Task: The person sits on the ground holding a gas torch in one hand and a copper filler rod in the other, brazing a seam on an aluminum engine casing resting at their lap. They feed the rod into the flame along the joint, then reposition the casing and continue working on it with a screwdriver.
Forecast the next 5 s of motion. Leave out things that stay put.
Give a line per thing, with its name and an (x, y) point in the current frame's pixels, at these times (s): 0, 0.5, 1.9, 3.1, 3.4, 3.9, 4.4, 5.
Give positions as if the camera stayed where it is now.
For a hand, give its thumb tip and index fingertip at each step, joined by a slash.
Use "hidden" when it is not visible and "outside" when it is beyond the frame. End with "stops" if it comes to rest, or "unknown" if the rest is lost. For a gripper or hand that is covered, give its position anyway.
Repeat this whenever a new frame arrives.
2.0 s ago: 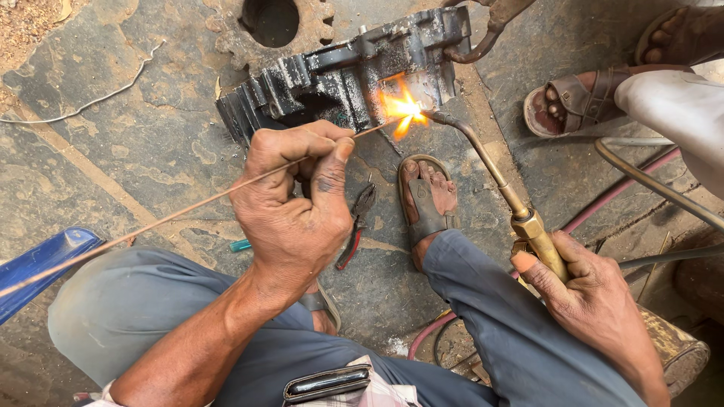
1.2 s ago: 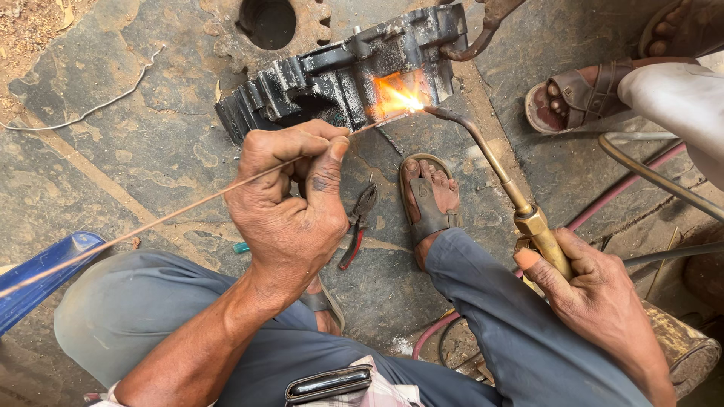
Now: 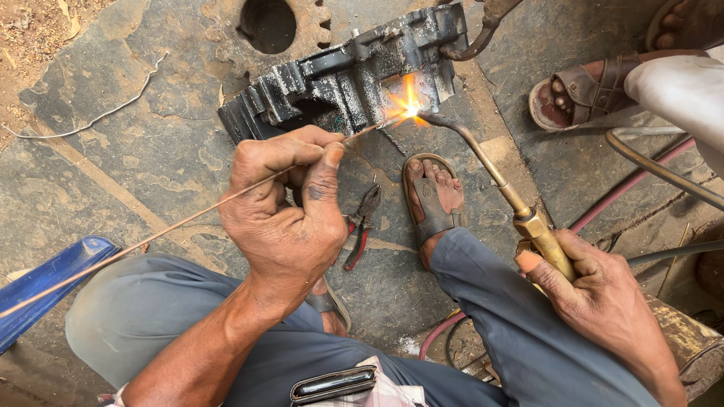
thin copper filler rod: (206, 209) (205, 212) (204, 221) (207, 187) (207, 186) (201, 188) (196, 191) (187, 201)
left hand: (336, 152)/(313, 163) (338, 153)/(318, 164) (326, 153)/(314, 141) (342, 142)/(337, 140) (342, 138)/(337, 137) (339, 143)/(334, 142) stops

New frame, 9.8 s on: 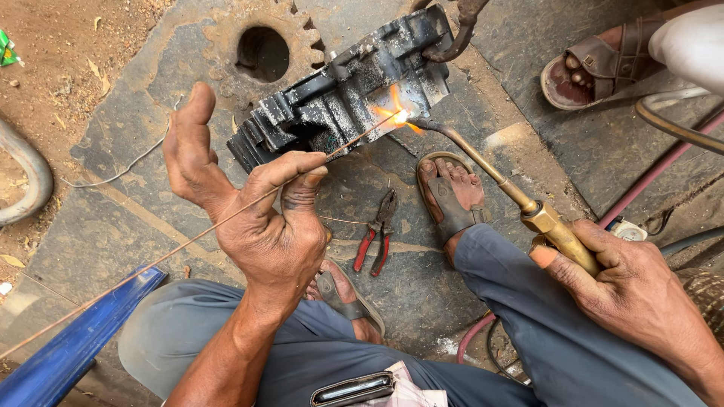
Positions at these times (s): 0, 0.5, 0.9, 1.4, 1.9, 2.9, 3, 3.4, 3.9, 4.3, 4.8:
right hand: (536, 257)/(564, 257) (540, 258)/(567, 255) (545, 257)/(568, 251) (541, 255)/(571, 252) (541, 257)/(567, 248) (547, 255)/(564, 243) (548, 256)/(565, 246) (549, 255)/(564, 242) (546, 255)/(561, 237) (540, 252)/(561, 249) (542, 255)/(565, 251)

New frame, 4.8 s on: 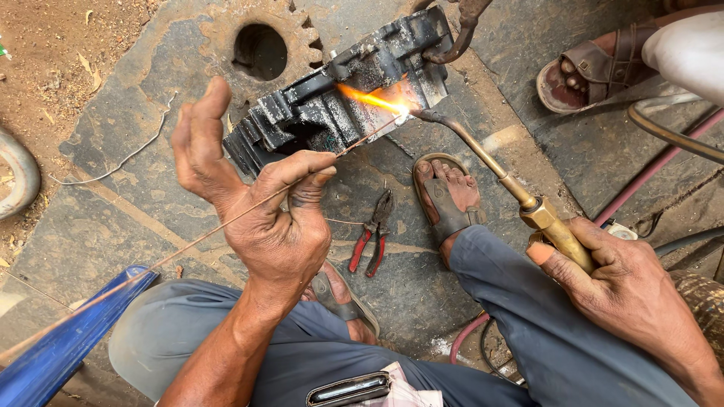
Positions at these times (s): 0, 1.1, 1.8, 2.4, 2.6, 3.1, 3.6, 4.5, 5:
thin copper filler rod: (204, 235) (204, 242) (204, 245) (202, 250) (202, 248) (201, 258) (203, 252) (205, 247) (206, 241)
left hand: (330, 167)/(331, 165) (329, 167)/(328, 165) (326, 169)/(326, 166) (325, 169)/(324, 168) (331, 173)/(325, 171) (327, 174)/(323, 173) (324, 175)/(324, 173) (328, 176)/(325, 175) (319, 175)/(316, 173)

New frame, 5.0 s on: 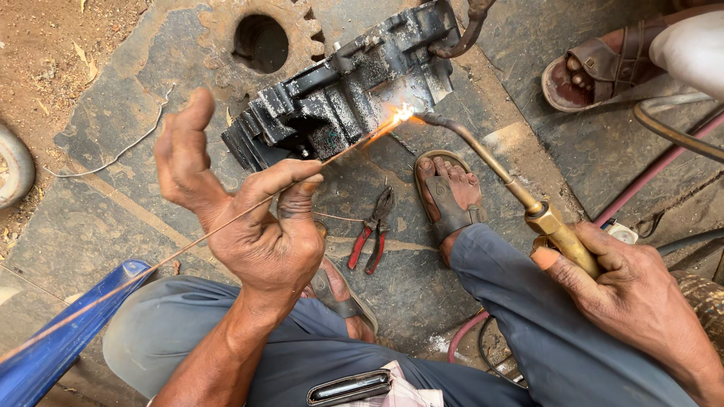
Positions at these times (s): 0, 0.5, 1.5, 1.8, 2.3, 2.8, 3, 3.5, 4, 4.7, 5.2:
thin copper filler rod: (204, 237) (202, 248) (202, 245) (201, 245) (200, 240) (200, 242) (197, 246) (185, 258) (186, 221) (194, 225) (198, 228)
left hand: (320, 171)/(316, 169) (332, 173)/(326, 171) (325, 173)/(319, 172) (324, 172)/(322, 171) (329, 168)/(325, 165) (318, 170)/(321, 167) (333, 170)/(329, 165) (316, 171)/(320, 168) (283, 185)/(231, 194) (289, 183)/(253, 183) (302, 178)/(267, 178)
right hand: (541, 261)/(556, 251) (536, 261)/(559, 264) (534, 258)/(558, 260) (536, 261)/(562, 266) (533, 258)/(558, 260) (535, 257)/(556, 253) (530, 255)/(552, 251) (526, 255)/(550, 253) (531, 260)/(550, 252) (543, 259)/(557, 247) (542, 260)/(561, 250)

